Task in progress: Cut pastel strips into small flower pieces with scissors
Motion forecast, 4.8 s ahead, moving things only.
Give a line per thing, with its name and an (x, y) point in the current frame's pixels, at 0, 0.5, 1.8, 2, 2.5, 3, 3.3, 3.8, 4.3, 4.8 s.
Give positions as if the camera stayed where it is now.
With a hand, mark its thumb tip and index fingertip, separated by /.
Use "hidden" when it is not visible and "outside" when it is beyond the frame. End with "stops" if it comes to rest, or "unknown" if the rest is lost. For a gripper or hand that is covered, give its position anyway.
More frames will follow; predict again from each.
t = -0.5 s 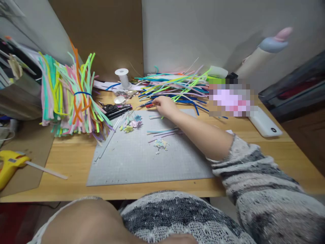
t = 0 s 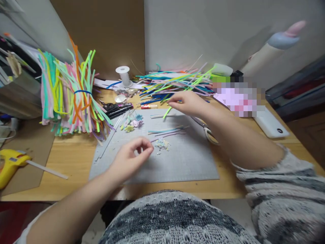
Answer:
white-handled scissors: (204, 127) (208, 128) (169, 125) (168, 129) (168, 144) (168, 145) (169, 146) (171, 140) (176, 140) (174, 142)
light blue pipe cleaner strip: (166, 131) (170, 130) (174, 160) (169, 157) (164, 148) (163, 146) (160, 145) (160, 144) (144, 131) (144, 131)
left hand: (151, 149)/(150, 153) (152, 132)/(154, 129) (154, 150)/(156, 152) (151, 147)/(155, 149) (155, 145)/(155, 147) (155, 142)/(155, 144) (146, 130)/(155, 135) (157, 140)/(155, 139) (138, 126)/(135, 126) (137, 126)/(134, 126)
right hand: (169, 105)/(166, 105) (211, 134)/(212, 132) (168, 133)/(173, 129) (171, 139)/(175, 132) (171, 159)/(176, 146) (169, 161)/(175, 146) (170, 161)/(176, 147) (170, 151)/(178, 140) (180, 149)/(183, 138) (176, 152)/(181, 142)

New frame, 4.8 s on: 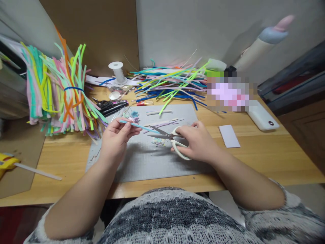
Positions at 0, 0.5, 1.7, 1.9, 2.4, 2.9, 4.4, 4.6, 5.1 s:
light blue pipe cleaner strip: (140, 127) (140, 127) (139, 126) (140, 127) (141, 128) (142, 129) (146, 131) (145, 131) (143, 129)
left hand: (133, 122)/(130, 122) (133, 122)/(130, 123) (128, 123)/(126, 121) (129, 123)/(125, 121) (136, 126)/(129, 125) (137, 127)/(131, 125) (140, 128)/(136, 128) (139, 128)/(135, 128) (134, 123)/(135, 124)
right hand: (172, 147)/(177, 138) (171, 150)/(177, 142) (168, 152)/(177, 146) (168, 152)/(177, 146) (168, 152)/(176, 145) (168, 152)/(176, 146) (169, 153)/(177, 146) (168, 153)/(177, 146) (169, 149)/(178, 146)

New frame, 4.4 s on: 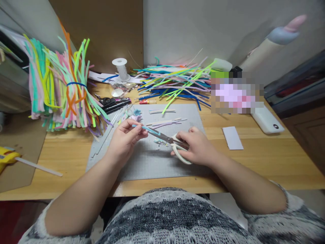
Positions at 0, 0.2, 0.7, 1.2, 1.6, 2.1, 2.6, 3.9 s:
light blue pipe cleaner strip: (149, 129) (149, 130) (147, 128) (149, 129) (150, 130) (147, 128) (150, 131) (157, 138)
left hand: (144, 127)/(139, 126) (143, 126)/(139, 126) (137, 121)/(139, 122) (142, 125)/(138, 125) (144, 126)/(140, 126) (141, 124)/(140, 123) (145, 127)/(139, 127) (145, 127)/(144, 127)

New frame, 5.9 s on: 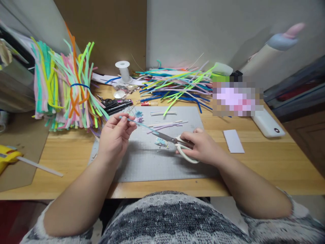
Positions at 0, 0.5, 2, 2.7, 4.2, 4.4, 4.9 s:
left hand: (129, 118)/(127, 117) (132, 119)/(130, 119) (131, 118)/(129, 119) (138, 122)/(135, 121) (129, 120)/(128, 122) stops
right hand: (177, 152)/(183, 146) (176, 150)/(182, 145) (176, 148)/(183, 144) (179, 147)/(184, 144) (182, 141)/(185, 138) (182, 142)/(185, 138) (180, 144)/(184, 138)

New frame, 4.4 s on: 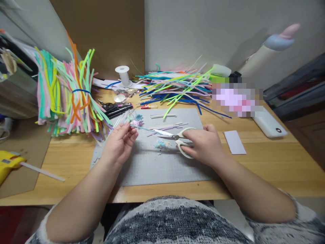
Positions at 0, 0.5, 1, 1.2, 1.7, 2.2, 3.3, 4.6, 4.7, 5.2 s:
light blue pipe cleaner strip: (144, 129) (144, 129) (144, 130) (144, 129) (144, 129) (147, 132) (151, 134) stops
left hand: (129, 124)/(128, 125) (130, 124)/(128, 125) (130, 124)/(128, 125) (129, 124)/(128, 125) (130, 124)/(128, 125) (135, 126)/(132, 127) (142, 129)/(138, 130) (148, 133)/(143, 134) (148, 133)/(143, 135) (145, 130)/(143, 132)
right hand: (182, 144)/(185, 139) (181, 146)/(184, 140) (180, 146)/(185, 142) (180, 147)/(184, 143) (180, 146)/(184, 143) (180, 147)/(183, 144) (180, 148)/(183, 143) (178, 150)/(182, 146) stops

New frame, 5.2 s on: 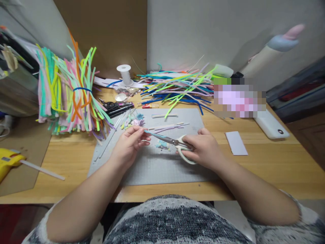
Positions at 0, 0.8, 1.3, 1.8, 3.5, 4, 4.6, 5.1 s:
white-handled scissors: (176, 142) (176, 143) (176, 143) (176, 144) (180, 157) stops
light blue pipe cleaner strip: (154, 134) (156, 136) (155, 135) (153, 134) (170, 136) stops
left hand: (147, 129)/(145, 131) (151, 134)/(145, 133) (150, 133)/(144, 133) (148, 132)/(143, 132) unknown
right hand: (179, 150)/(185, 147) (180, 151)/(183, 147) (179, 152)/(185, 148) (179, 152)/(185, 149) (191, 162)/(194, 158) (190, 162)/(194, 158) (189, 164)/(190, 159) (190, 164)/(191, 159)

